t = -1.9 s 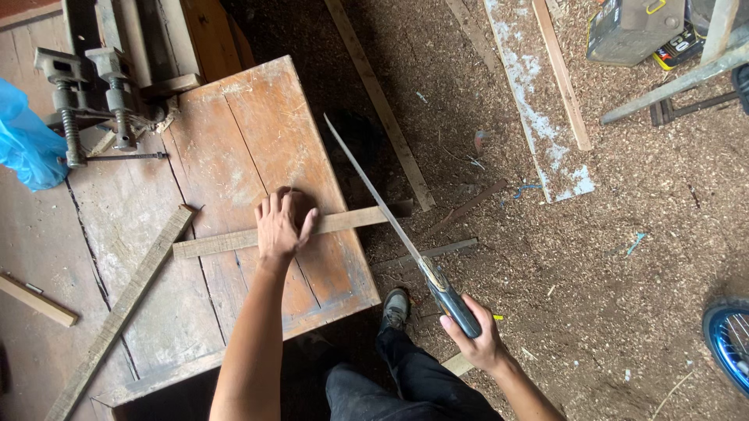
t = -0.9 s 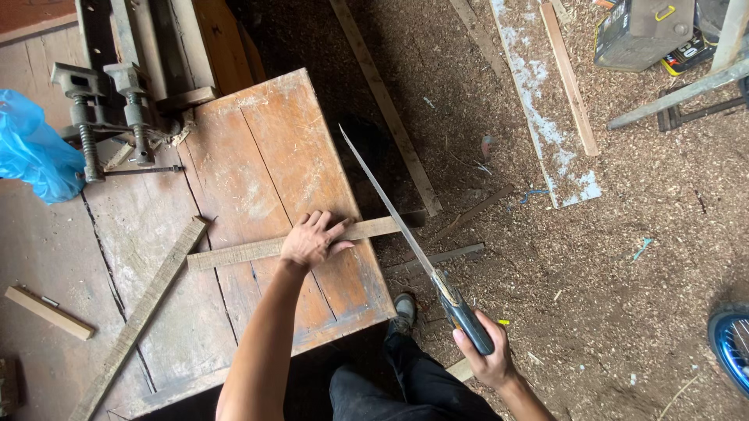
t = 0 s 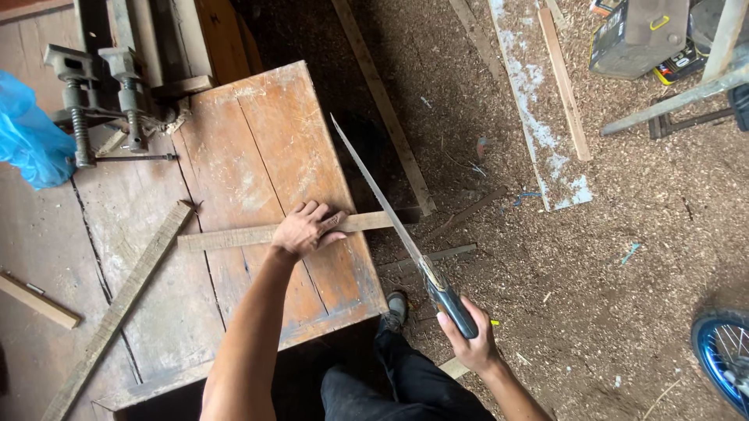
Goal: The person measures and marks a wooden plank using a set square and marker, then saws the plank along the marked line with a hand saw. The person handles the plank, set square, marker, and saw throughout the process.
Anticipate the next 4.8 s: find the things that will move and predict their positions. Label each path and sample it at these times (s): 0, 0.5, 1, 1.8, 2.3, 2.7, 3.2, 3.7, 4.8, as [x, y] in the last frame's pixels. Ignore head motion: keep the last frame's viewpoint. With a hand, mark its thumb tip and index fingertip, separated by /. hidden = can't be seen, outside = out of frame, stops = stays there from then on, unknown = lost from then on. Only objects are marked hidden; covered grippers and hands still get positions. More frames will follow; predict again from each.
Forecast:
left hand: [344, 238]/[344, 211] [354, 193]/[335, 195] [380, 239]/[359, 218] [385, 241]/[363, 220] [384, 241]/[361, 218] [385, 233]/[360, 213] [383, 233]/[357, 213] [381, 233]/[357, 213] [382, 228]/[357, 204]
right hand: [443, 316]/[447, 305] [438, 313]/[437, 310] [437, 316]/[434, 312] [417, 319]/[423, 323] [425, 321]/[428, 324] [426, 340]/[432, 348] [448, 325]/[448, 323] [435, 315]/[435, 315] [425, 315]/[429, 328]

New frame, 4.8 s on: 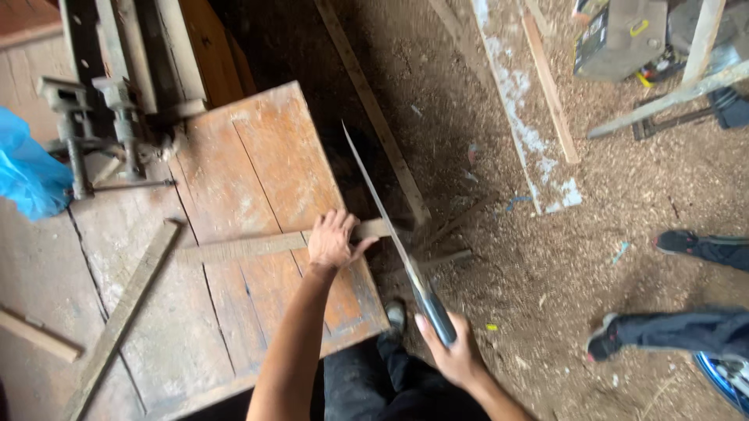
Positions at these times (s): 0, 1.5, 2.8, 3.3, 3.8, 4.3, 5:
hand saw with dark handle: [400, 249] [396, 245] [388, 229] [361, 185] [342, 159] [340, 148] [366, 137]
marked wooden plank: [297, 240] [292, 235] [292, 240] [268, 209] [255, 184] [254, 181] [276, 172]
left hand: [376, 240]/[351, 217] [374, 240]/[353, 220] [323, 249]/[305, 208] [308, 215]/[284, 195] [290, 189]/[267, 169] [286, 183]/[268, 167] [315, 175]/[301, 158]
right hand: [421, 326]/[426, 338] [419, 311]/[426, 325] [409, 298]/[410, 304] [374, 251]/[379, 261] [353, 222]/[361, 236] [355, 210]/[358, 219] [374, 198]/[376, 211]

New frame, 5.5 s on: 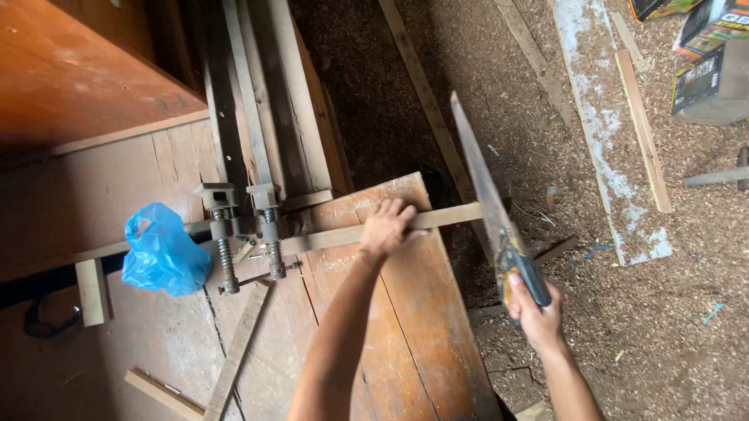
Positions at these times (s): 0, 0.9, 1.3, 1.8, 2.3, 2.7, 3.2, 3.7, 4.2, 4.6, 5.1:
hand saw with dark handle: [496, 218] [445, 208] [441, 212] [438, 211] [441, 212] [445, 212] [436, 193] [447, 206] [456, 216] [460, 235] [456, 232]
marked wooden plank: [389, 228] [355, 229] [354, 230] [355, 228] [358, 229] [360, 228] [359, 224] [356, 226] [361, 226] stops
left hand: [428, 235]/[411, 211] [382, 231]/[361, 211] [379, 235]/[361, 195] [420, 219]/[389, 177] [418, 208]/[388, 174] [412, 199]/[383, 178] [418, 215]/[402, 194] [413, 218]/[395, 202] [420, 221]/[400, 208] [423, 229]/[405, 214] [419, 227]/[403, 207]
right hand: [512, 284]/[509, 292] [463, 272]/[462, 281] [453, 278]/[457, 290] [459, 277]/[458, 282] [464, 275]/[465, 285] [463, 271]/[468, 284] [453, 251]/[461, 265] [480, 255]/[492, 269] [488, 279]/[492, 290] [496, 308]/[501, 321] [492, 317]/[496, 330]

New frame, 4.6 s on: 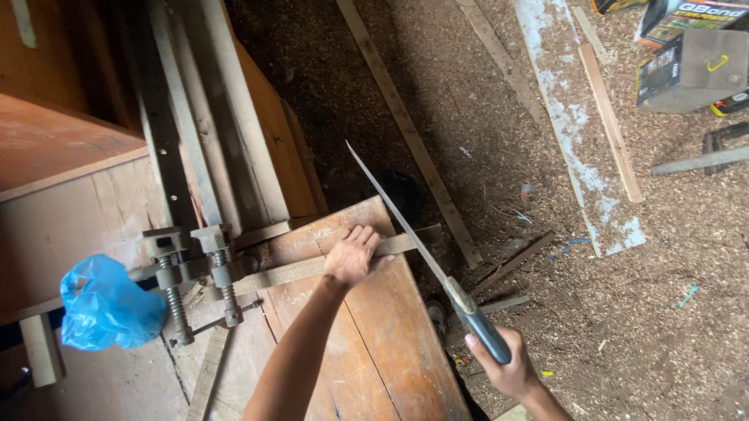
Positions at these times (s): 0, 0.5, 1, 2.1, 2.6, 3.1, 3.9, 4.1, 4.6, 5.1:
hand saw with dark handle: [431, 262] [426, 258] [430, 256] [441, 281] [440, 283] [440, 286] [434, 272] [419, 256] [408, 229] [411, 235]
right hand: [471, 339]/[477, 351] [468, 349]/[474, 360] [471, 346]/[478, 357] [476, 357]/[480, 369] [477, 366]/[478, 375] [460, 363]/[466, 375] [453, 334]/[465, 351] [426, 311]/[441, 328] [419, 284]/[429, 302] [420, 286]/[432, 302]

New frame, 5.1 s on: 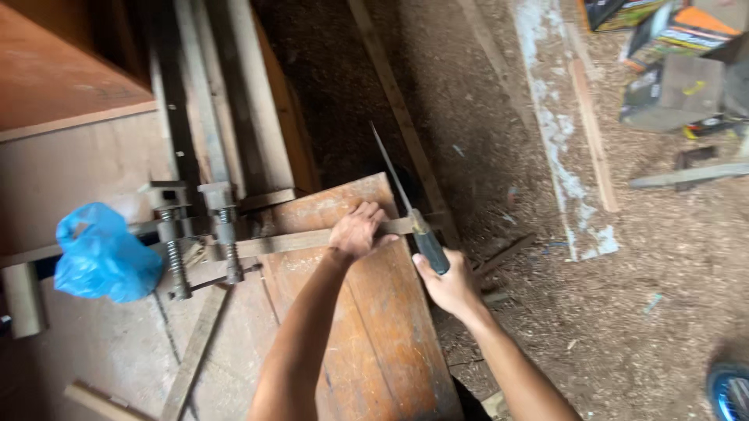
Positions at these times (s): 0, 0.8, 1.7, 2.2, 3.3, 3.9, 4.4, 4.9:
hand saw with dark handle: [411, 210] [439, 256] [407, 214] [411, 217] [410, 219] [427, 241] [419, 235] [413, 226]
left hand: [394, 237]/[378, 219] [398, 236]/[377, 210] [387, 239]/[370, 217] [388, 238]/[368, 216] [389, 237]/[369, 216] [388, 236]/[369, 214] [392, 235]/[371, 205] [386, 235]/[368, 215]
right hand: [417, 259]/[427, 275] [469, 326]/[471, 335] [432, 269]/[438, 283] [432, 278]/[437, 291] [424, 278]/[432, 293] [452, 306]/[460, 325] [444, 300]/[450, 316] [433, 294]/[438, 310]

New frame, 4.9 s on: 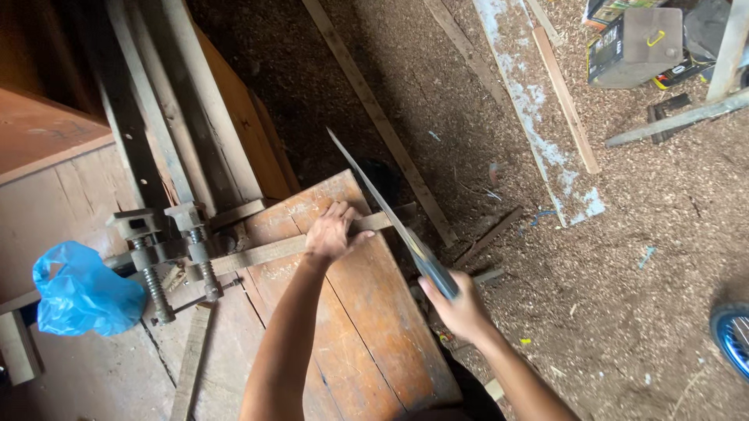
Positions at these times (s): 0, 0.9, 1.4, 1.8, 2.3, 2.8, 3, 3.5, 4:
hand saw with dark handle: [397, 225] [392, 223] [394, 230] [429, 277] [431, 287] [433, 288] [395, 241] [397, 229] [411, 250]
right hand: [424, 290]/[431, 305] [411, 278]/[417, 292] [417, 289]/[425, 301] [460, 342]/[464, 352] [459, 356]/[463, 365] [461, 361]/[458, 359] [417, 306]/[423, 316] [417, 288]/[425, 303] [442, 328]/[443, 331]

